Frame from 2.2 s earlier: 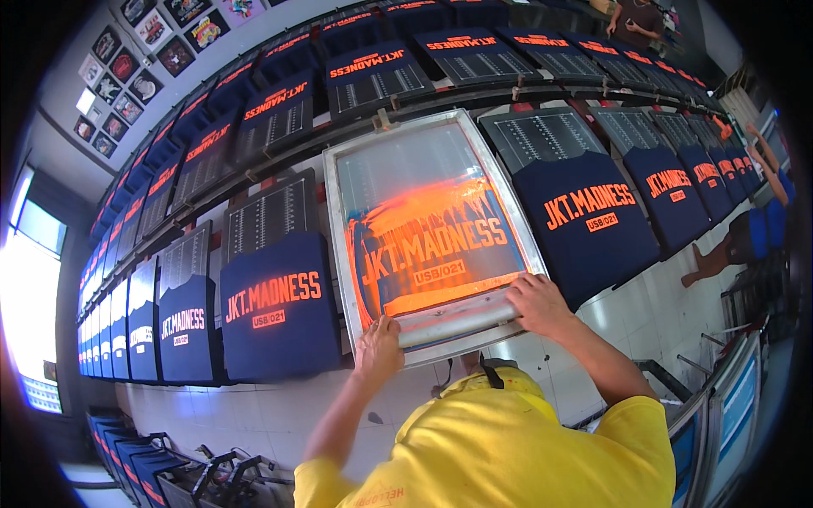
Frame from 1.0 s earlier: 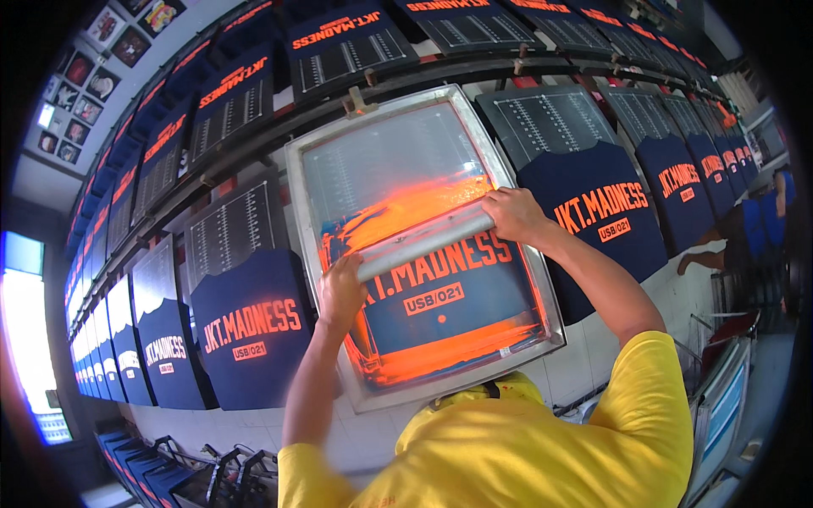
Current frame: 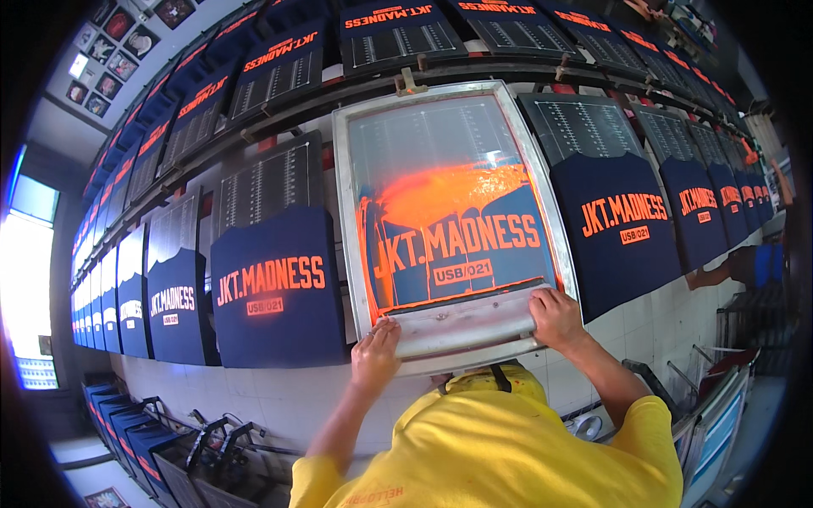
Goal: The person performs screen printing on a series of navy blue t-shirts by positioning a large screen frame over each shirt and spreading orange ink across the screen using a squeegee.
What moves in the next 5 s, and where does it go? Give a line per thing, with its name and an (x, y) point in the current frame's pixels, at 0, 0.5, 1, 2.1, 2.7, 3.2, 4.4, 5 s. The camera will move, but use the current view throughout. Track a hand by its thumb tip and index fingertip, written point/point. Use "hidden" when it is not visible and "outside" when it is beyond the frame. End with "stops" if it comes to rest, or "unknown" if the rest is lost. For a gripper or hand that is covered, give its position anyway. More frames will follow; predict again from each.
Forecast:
aluminum screen printing frame: (448, 224) (448, 224) (448, 224) (448, 224) (442, 214) (446, 216) (382, 227) (275, 259)
long metal squeegee: (462, 324) (441, 226) (436, 185) (470, 342) (472, 338) (472, 340) (411, 360) (303, 366)
left hand: (387, 345)/(395, 326) (369, 245)/(377, 227) (359, 211)/(366, 201) (407, 375)/(413, 346) (354, 324)/(353, 321) (348, 319)/(351, 322) (289, 329)/(295, 325) (224, 336)/(229, 335)
right hand: (538, 311)/(536, 305) (516, 218)/(513, 211) (522, 177)/(520, 173) (523, 356)/(536, 328) (571, 274)/(568, 269) (572, 276)/(569, 271) (539, 294)/(535, 303) (402, 316)/(407, 324)

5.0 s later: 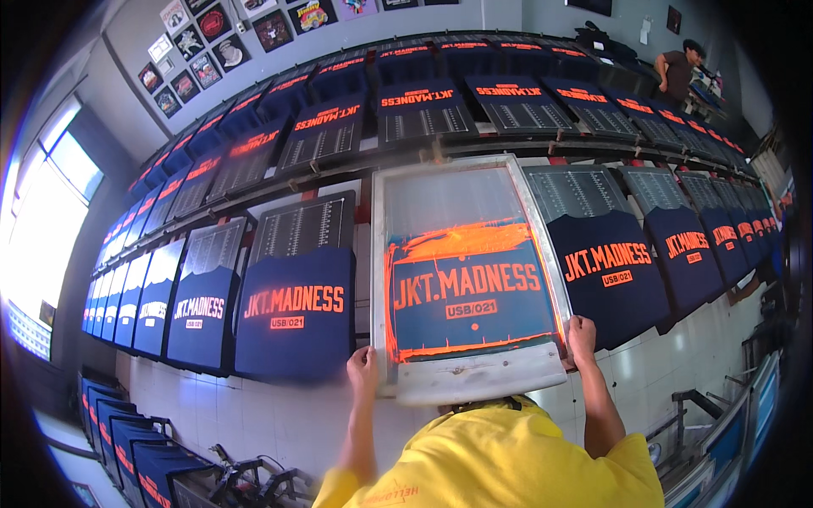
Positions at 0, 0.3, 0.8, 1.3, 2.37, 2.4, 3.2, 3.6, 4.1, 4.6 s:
long metal squeegee: (479, 375) (474, 371) (474, 372) (468, 372) (460, 370) (463, 370) (465, 368) (471, 360) (473, 322) (459, 248)
left hand: (371, 349)/(371, 350) (366, 345)/(367, 345) (365, 347)/(368, 347) (365, 344)/(364, 354) (349, 342)/(357, 347) (348, 341)/(355, 346) (426, 406)/(429, 411) (454, 393)/(461, 392) (471, 382)/(477, 400) (471, 387)/(472, 406)
right hand: (575, 316)/(572, 326) (567, 312)/(565, 323) (565, 314)/(563, 324) (559, 314)/(555, 324) (555, 315)/(557, 307) (555, 315)/(557, 306) (492, 391)/(481, 362) (491, 363)/(481, 346) (497, 327)/(495, 314) (485, 255)/(482, 240)

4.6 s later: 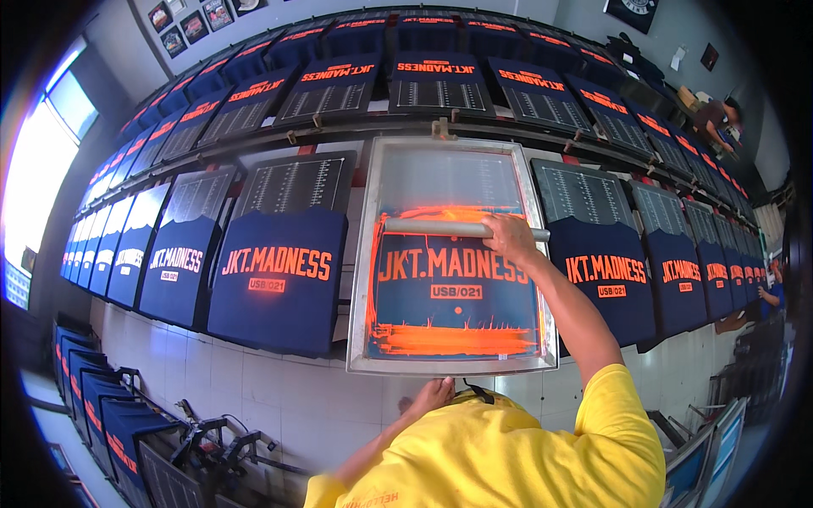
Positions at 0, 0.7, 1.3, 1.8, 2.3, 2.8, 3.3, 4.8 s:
long metal squeegee: (460, 230) (465, 293) (460, 242) (455, 274) (473, 315) (469, 333) (468, 345) (466, 333)
left hand: (451, 375)/(449, 395) (451, 376)/(448, 395) (454, 372)/(451, 389) (454, 375)/(451, 392) (451, 372)/(451, 384) (450, 371)/(447, 382) (445, 376)/(448, 390) (391, 344)/(402, 328)
right hand: (486, 242)/(486, 226) (492, 303)/(495, 291) (479, 256)/(485, 246) (477, 287)/(476, 273) (497, 329)/(496, 314) (492, 346)/(491, 333) (494, 354)/(491, 344) (532, 339)/(530, 334)

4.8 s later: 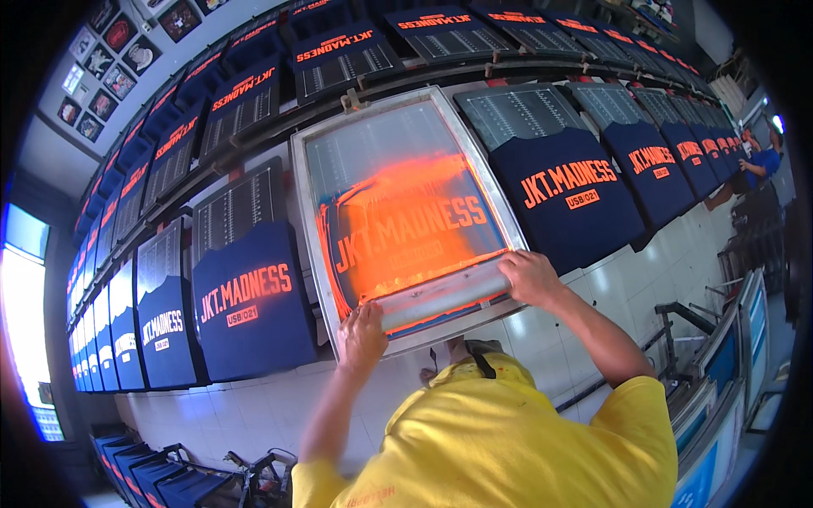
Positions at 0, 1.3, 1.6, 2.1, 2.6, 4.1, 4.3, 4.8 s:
long metal squeegee: (441, 293) (400, 201) (422, 277) (423, 297) (396, 211) (435, 324) stops
left hand: (372, 331)/(377, 311) (338, 233)/(342, 222) (351, 308)/(355, 295) (356, 323)/(359, 309) (333, 240)/(336, 231) (377, 355)/(367, 331) (335, 335)/(325, 321) (328, 326)/(332, 327)
right hand: (512, 277)/(508, 272) (470, 180)/(467, 177) (494, 257)/(491, 252) (496, 277)/(490, 270) (463, 194)/(459, 189) (495, 312)/(504, 288) (525, 262)/(529, 251) (527, 248)/(525, 247)

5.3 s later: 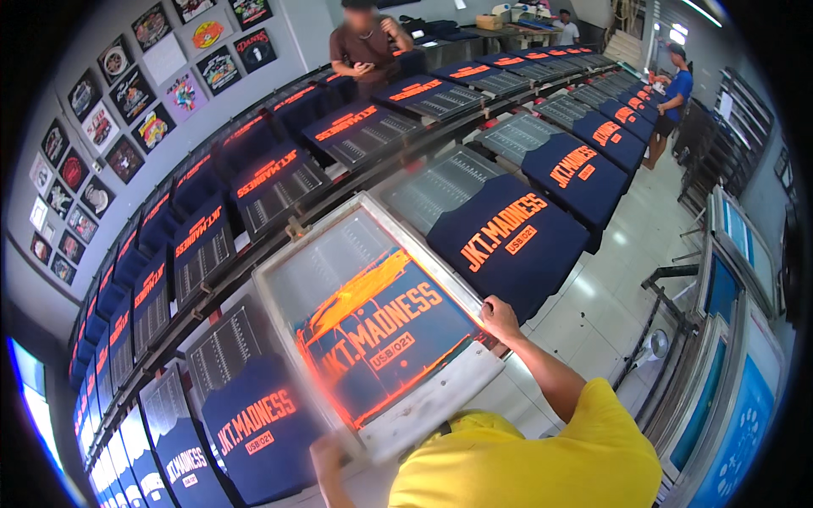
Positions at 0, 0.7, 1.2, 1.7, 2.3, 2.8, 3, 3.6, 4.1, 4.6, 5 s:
aluminum screen printing frame: (372, 320) (369, 322) (324, 355) (260, 406) (256, 404) (257, 402) (255, 403) (257, 405) (252, 409) (256, 401) (252, 408)
long metal squeegee: (432, 403) (434, 399) (383, 445) (314, 482) (308, 477) (312, 476) (310, 476) (312, 476) (306, 479) stops
left hand: (332, 435)/(338, 437) (333, 433)/(337, 433) (282, 462)/(291, 461) (241, 488)/(249, 486) (241, 483)/(249, 486) (247, 483)/(253, 481) (245, 483)/(251, 482) (248, 482)/(251, 485) (238, 481)/(244, 493) (240, 483)/(246, 490) (234, 478)/(243, 490)
right hand: (482, 304)/(482, 304) (489, 301)/(492, 315) (454, 345)/(459, 357) (368, 408)/(377, 415) (361, 407)/(371, 414) (362, 405)/(372, 412) (361, 406)/(370, 413) (361, 406)/(369, 409) (355, 408)/(364, 416) (348, 417)/(352, 423) (344, 410)/(350, 409)

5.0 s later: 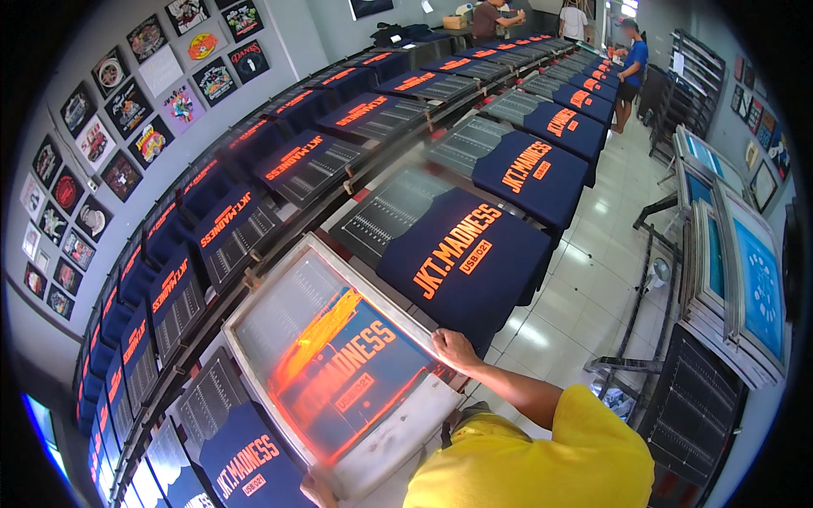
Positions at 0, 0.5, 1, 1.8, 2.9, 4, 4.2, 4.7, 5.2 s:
long metal squeegee: (398, 438) (391, 437) (389, 421) (321, 336) (386, 404) (385, 414) (382, 397) (400, 416) (398, 416)
left hand: (307, 466)/(318, 479) (372, 487)/(387, 489) (413, 448)/(422, 440) (418, 439)/(435, 451) (418, 436)/(434, 447) (418, 436)/(433, 445) (418, 435)/(433, 442) (419, 440)/(421, 449) (423, 448)/(422, 450)
right hand: (435, 334)/(437, 336) (430, 420)/(412, 404) (414, 415)/(399, 409) (339, 331)/(328, 320) (405, 400)/(395, 389) (404, 406)/(392, 400) (403, 392)/(393, 384) (421, 406)/(412, 402) (416, 404)/(413, 402)

